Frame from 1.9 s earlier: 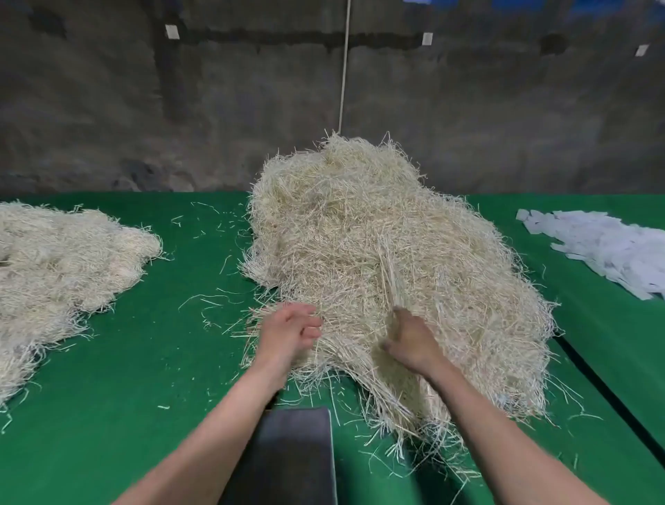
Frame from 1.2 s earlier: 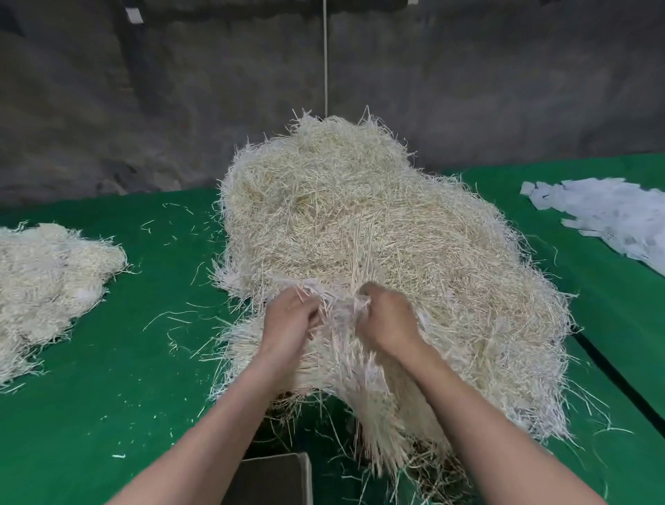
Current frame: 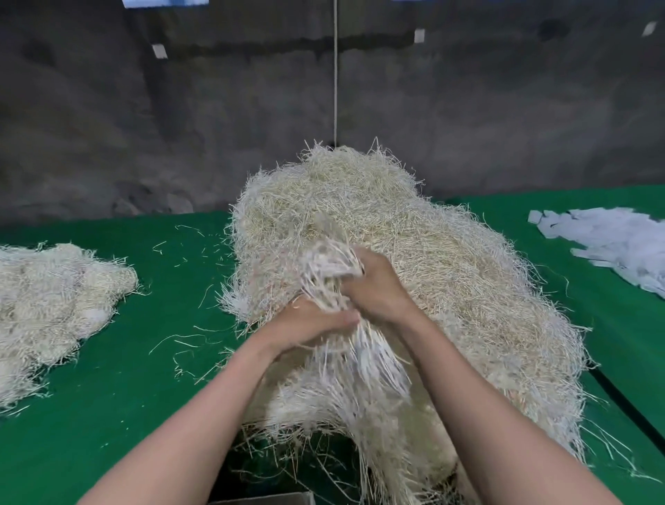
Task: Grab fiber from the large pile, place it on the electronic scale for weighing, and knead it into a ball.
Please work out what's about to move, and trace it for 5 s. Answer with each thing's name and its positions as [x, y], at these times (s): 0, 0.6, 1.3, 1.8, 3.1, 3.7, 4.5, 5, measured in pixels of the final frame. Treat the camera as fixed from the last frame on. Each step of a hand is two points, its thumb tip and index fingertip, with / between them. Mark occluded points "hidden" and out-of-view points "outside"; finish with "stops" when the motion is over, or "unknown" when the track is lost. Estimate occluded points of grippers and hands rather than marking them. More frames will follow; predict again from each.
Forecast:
bundle of pale straw fiber: [341, 302] [306, 245] [260, 212] [284, 280] [282, 292] [183, 350] outside outside
left hand: [363, 318]/[353, 338] [335, 263]/[328, 259] [304, 227]/[294, 231] [250, 282]/[247, 297] [253, 290]/[250, 306] [197, 326]/[225, 257] [97, 482]/[99, 480] outside
right hand: [336, 283]/[327, 247] [304, 369]/[305, 328] [314, 367]/[318, 348] [377, 336]/[386, 337] [367, 255]/[359, 219] [147, 417]/[222, 305] outside/[183, 424] outside/[258, 494]

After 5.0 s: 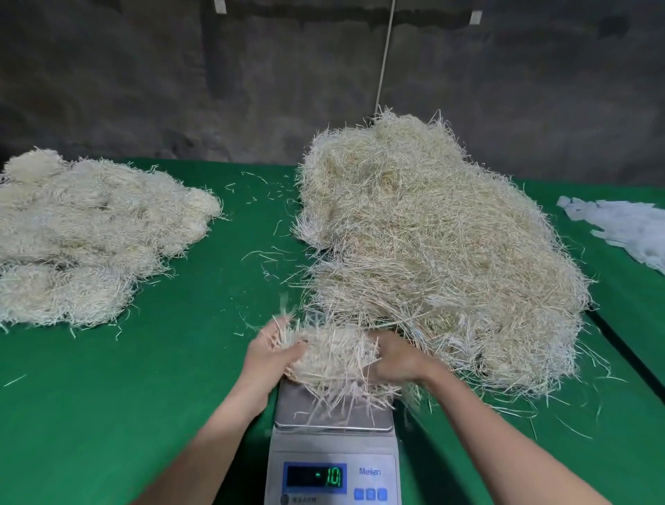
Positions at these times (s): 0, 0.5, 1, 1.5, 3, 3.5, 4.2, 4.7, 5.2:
bundle of pale straw fiber: [335, 361] [333, 376] [340, 375] [340, 375] [333, 340] [346, 304] [362, 286] [343, 279] [363, 280]
left hand: [310, 347]/[295, 315] [298, 373]/[268, 331] [266, 332]/[260, 306] [262, 325]/[260, 300] [337, 309]/[328, 305] [332, 227]/[342, 232] [331, 232]/[349, 248] [328, 255]/[340, 250] [346, 251]/[366, 267]
right hand: [368, 376]/[358, 327] [367, 396]/[361, 339] [396, 360]/[378, 311] [392, 343]/[379, 306] [341, 341]/[333, 297] [330, 274]/[343, 238] [357, 285]/[357, 270] [314, 275]/[313, 245] [380, 243]/[373, 255]

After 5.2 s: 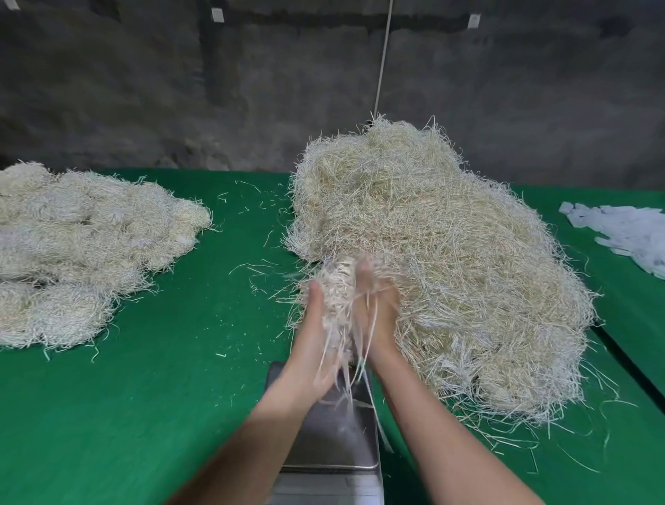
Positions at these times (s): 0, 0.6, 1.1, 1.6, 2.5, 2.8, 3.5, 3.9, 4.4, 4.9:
bundle of pale straw fiber: [340, 307] [332, 318] [328, 316] [333, 316] [339, 315] [331, 311] [357, 324] [355, 325] [347, 307] [334, 312]
left hand: [320, 276]/[348, 288] [308, 262]/[330, 283] [315, 285]/[322, 295] [321, 250]/[317, 252] [332, 289]/[341, 297] [308, 249]/[320, 267] [338, 281]/[347, 301] [352, 272]/[344, 279] [332, 273]/[341, 294] [303, 250]/[324, 283]
right hand: [361, 264]/[355, 276] [321, 285]/[316, 284] [316, 320]/[329, 317] [334, 273]/[328, 280] [319, 284]/[349, 263] [330, 281]/[318, 282] [364, 275]/[359, 301] [374, 275]/[378, 259] [356, 298]/[344, 304] [321, 290]/[331, 276]

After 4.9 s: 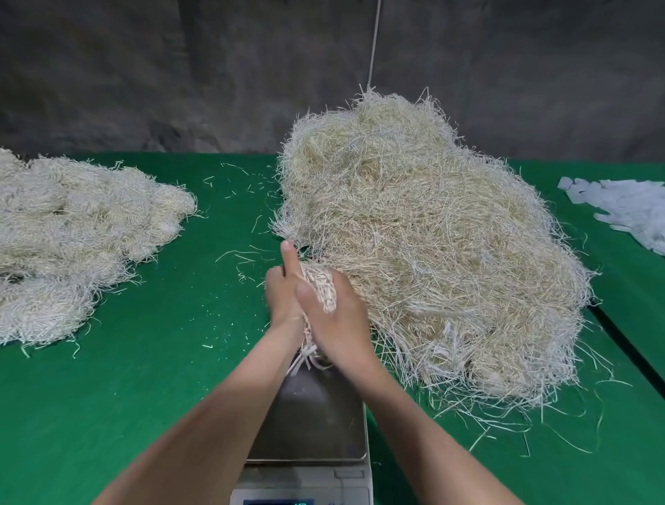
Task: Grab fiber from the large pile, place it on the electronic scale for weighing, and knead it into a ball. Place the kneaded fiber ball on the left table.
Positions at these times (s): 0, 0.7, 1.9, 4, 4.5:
bundle of pale straw fiber: [315, 304] [319, 310] [330, 303] [171, 262] [171, 262]
left hand: [282, 238]/[307, 272] [287, 246]/[282, 256] [312, 272]/[296, 275] [242, 282]/[245, 277] [382, 275]/[382, 261]
right hand: [301, 281]/[314, 265] [330, 271]/[336, 248] [349, 268]/[370, 266] [361, 280]/[362, 226] [458, 292]/[439, 274]

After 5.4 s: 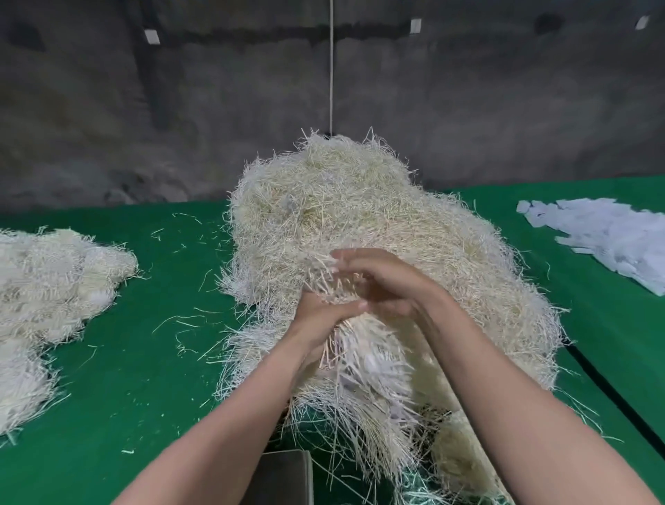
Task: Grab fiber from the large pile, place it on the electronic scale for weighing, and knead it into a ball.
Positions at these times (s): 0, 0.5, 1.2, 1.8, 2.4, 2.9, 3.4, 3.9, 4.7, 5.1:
bundle of pale straw fiber: [353, 323] [340, 305] [345, 310] [323, 298] [336, 308] [304, 264] [320, 268] [288, 258] [256, 315] [198, 422]
left hand: [373, 310]/[345, 287] [331, 283]/[307, 261] [361, 315]/[313, 286] [314, 276]/[287, 249] [300, 316]/[306, 297] [281, 274]/[253, 252] [319, 263]/[335, 267] [266, 268]/[274, 271] [261, 349]/[268, 264] [192, 348]/[209, 332]
right hand: [328, 271]/[325, 262] [366, 356]/[375, 317] [353, 302]/[366, 251] [361, 288]/[385, 205] [356, 294]/[340, 291] [366, 362]/[377, 311] [336, 298]/[328, 296] [366, 319]/[376, 331] [242, 319]/[244, 263] [182, 387]/[241, 317]

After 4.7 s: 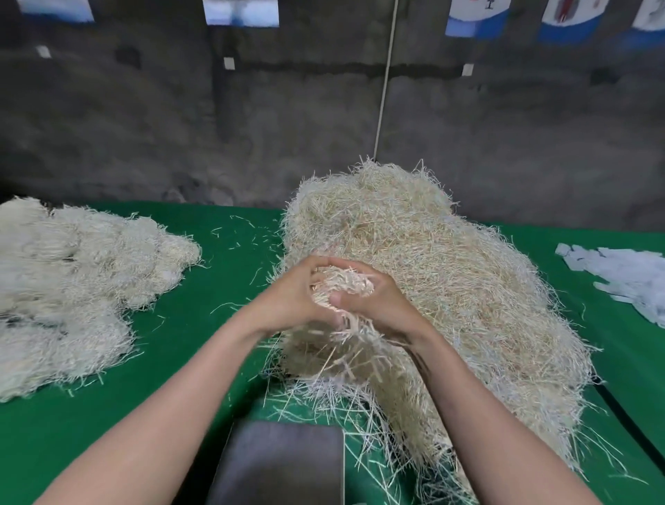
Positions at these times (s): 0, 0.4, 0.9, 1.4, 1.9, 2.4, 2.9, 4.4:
bundle of pale straw fiber: [341, 292] [291, 362] [280, 469] [264, 489] outside outside outside [220, 382]
left hand: [330, 324]/[340, 260] [291, 309]/[288, 307] [275, 424]/[268, 412] [242, 466]/[242, 417] [230, 434]/[229, 400] [214, 419]/[216, 400] [216, 417]/[220, 400] [231, 319]/[242, 339]
right hand: [323, 296]/[328, 255] [275, 339]/[312, 300] [298, 460]/[313, 406] [275, 503]/[302, 415] outside/[301, 411] [288, 501]/[294, 413] [289, 502]/[293, 415] [185, 395]/[184, 338]

